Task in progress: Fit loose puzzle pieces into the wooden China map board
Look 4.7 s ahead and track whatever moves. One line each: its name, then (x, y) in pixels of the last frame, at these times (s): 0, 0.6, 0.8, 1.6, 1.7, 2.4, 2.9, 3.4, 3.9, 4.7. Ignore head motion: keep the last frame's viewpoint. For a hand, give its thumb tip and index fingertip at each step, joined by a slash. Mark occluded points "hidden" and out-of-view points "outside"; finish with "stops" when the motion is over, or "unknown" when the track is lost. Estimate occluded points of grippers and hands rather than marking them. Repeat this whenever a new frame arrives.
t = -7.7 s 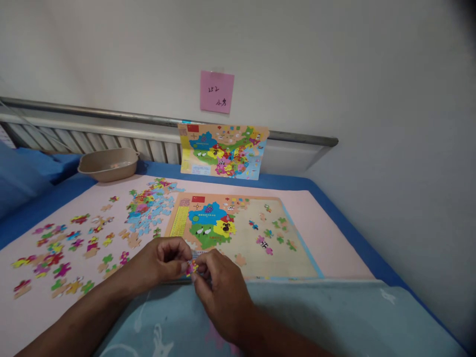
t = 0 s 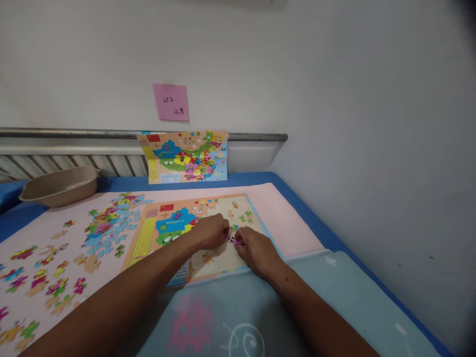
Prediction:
right hand: (239, 242)/(238, 244) (236, 241)/(235, 243) (236, 240)/(234, 243) (231, 237)/(232, 241) (231, 237)/(232, 240) (230, 240)/(231, 239) (228, 240)/(231, 240) stops

